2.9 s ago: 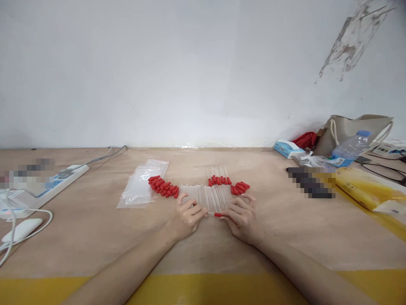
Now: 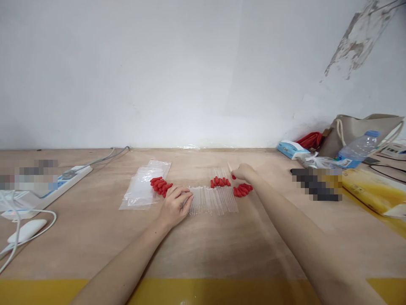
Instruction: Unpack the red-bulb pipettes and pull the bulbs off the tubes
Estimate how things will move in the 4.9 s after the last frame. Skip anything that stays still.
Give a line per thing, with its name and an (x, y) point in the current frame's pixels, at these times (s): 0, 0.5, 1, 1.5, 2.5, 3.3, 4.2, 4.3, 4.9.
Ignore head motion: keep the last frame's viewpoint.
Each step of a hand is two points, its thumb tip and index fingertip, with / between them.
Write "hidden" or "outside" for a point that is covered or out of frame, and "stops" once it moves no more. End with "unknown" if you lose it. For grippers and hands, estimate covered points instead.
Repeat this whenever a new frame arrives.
red rubber bulb: (233, 176) (223, 210) (220, 215) (255, 179) (249, 185) hidden hidden hidden hidden
clear pipette tube: (230, 168) (213, 208) (211, 215) (197, 185) hidden hidden hidden hidden hidden
red rubber bulb: (228, 182) (228, 182) (228, 182) (228, 182) (228, 182) (228, 183) (220, 209) (219, 211) (221, 217)
clear pipette tube: hidden hidden hidden hidden (225, 173) (225, 173) (211, 209) (210, 210) (211, 216)
left hand: (191, 197)/(194, 197) (207, 208)/(213, 200) (208, 213)/(211, 213) (191, 196)/(198, 184) (208, 208)/(208, 197) (203, 213)/(203, 196) (205, 210)/(211, 206) (206, 212)/(210, 209) (205, 213)/(207, 214)
right hand: (231, 173)/(235, 175) (226, 210)/(226, 212) (225, 213)/(224, 214) (256, 184)/(254, 178) (251, 181)/(249, 182) (228, 180)/(232, 181) (227, 209)/(220, 205) (223, 212)/(219, 209) (229, 215)/(225, 219)

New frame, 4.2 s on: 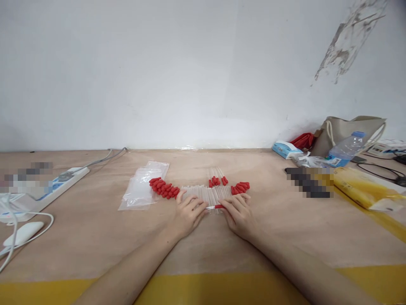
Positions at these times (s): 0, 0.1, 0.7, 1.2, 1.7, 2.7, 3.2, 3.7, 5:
red rubber bulb: (219, 207) (217, 209) (219, 215) (247, 178) (247, 179) (243, 180) hidden hidden hidden
clear pipette tube: (210, 208) (209, 209) (210, 214) (199, 187) (198, 188) hidden hidden hidden hidden
red rubber bulb: (226, 180) (226, 180) (226, 180) (226, 180) (226, 180) (226, 180) (226, 180) (223, 176) (244, 174)
clear pipette tube: (222, 172) (222, 172) (222, 172) (222, 172) (222, 172) (222, 172) (222, 172) (214, 167) (202, 187)
left hand: (204, 209)/(209, 205) (205, 210)/(209, 208) (204, 212)/(206, 213) (192, 196)/(199, 186) (207, 205)/(207, 197) (207, 210)/(207, 195) (205, 213)/(203, 194) (194, 196)/(188, 178) (194, 198)/(201, 187)
right hand: (225, 207)/(218, 203) (222, 210)/(218, 207) (227, 213)/(224, 217) (250, 183)/(247, 176) (250, 181)/(250, 180) (244, 174)/(245, 180) (223, 178)/(229, 180) (225, 176)/(226, 179) (247, 178)/(244, 172)

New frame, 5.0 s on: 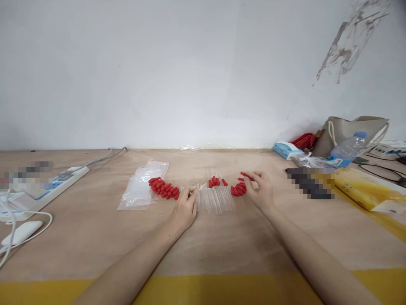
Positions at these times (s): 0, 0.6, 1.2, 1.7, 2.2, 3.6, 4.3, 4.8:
red rubber bulb: (225, 182) (225, 182) (225, 182) (225, 183) (226, 194) (223, 217) (240, 195) (243, 172)
clear pipette tube: (221, 175) (221, 175) (221, 175) (220, 175) (213, 190) (213, 215) (201, 191) (202, 191)
left hand: (194, 198)/(201, 187) (211, 208)/(210, 197) (207, 215)/(210, 197) (205, 213)/(208, 195) (202, 203)/(204, 187) (209, 212)/(211, 215) (195, 200)/(203, 192) (205, 201)/(210, 193)
right hand: (247, 178)/(245, 172) (242, 177)/(242, 178) (244, 171)/(243, 174) (223, 183)/(228, 183) (226, 194)/(227, 196) (230, 215)/(225, 216) (243, 201)/(239, 193) (244, 171)/(245, 173)

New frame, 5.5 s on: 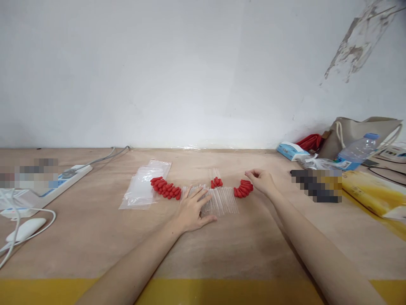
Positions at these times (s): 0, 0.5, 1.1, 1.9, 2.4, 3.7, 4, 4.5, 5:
red rubber bulb: (220, 182) (220, 182) (224, 181) (222, 216) (223, 219) (254, 175) (245, 176) (249, 179) (246, 180)
clear pipette tube: (218, 174) (218, 174) (219, 171) (212, 215) (213, 218) (204, 188) (209, 191) hidden hidden
left hand: (216, 220)/(214, 197) (214, 215)/(214, 194) (212, 213)/(212, 192) (209, 212)/(213, 213) (211, 215)/(213, 216) (196, 199)/(205, 187) (209, 199)/(215, 199) (224, 221)/(222, 203) (222, 216)/(222, 200)
right hand: (246, 171)/(246, 177) (220, 179)/(223, 183) (225, 178)/(227, 185) (225, 215)/(225, 216) (227, 219)/(226, 220) (254, 179)/(250, 174) (247, 175)/(246, 176) stops

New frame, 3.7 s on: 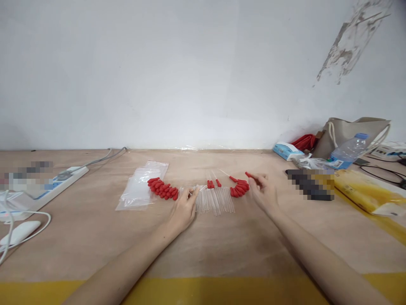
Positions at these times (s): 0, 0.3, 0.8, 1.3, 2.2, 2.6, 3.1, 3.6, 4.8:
red rubber bulb: (249, 175) (241, 175) (245, 178) (242, 180) (242, 180) (242, 180) (242, 180) (242, 180) hidden
red rubber bulb: (233, 180) (233, 180) (233, 180) (233, 180) (227, 192) (222, 214) (232, 208) (245, 169) hidden
clear pipette tube: (225, 173) (225, 173) (225, 173) (225, 173) (214, 189) (213, 215) (196, 207) (182, 192) hidden
left hand: (193, 199)/(202, 187) (206, 199)/(212, 199) (221, 220)/(219, 202) (218, 215)/(219, 200) (204, 197)/(205, 182) (214, 213)/(213, 213) (190, 210)/(195, 207) (180, 198)/(187, 192) (175, 199)/(176, 188)
right hand: (250, 178)/(246, 174) (243, 175)/(243, 176) (244, 175)/(243, 179) (244, 173)/(244, 177) (228, 193)/(226, 189) (227, 213)/(224, 212) (236, 211)/(231, 208) (248, 171)/(249, 171) (219, 180)/(223, 183)

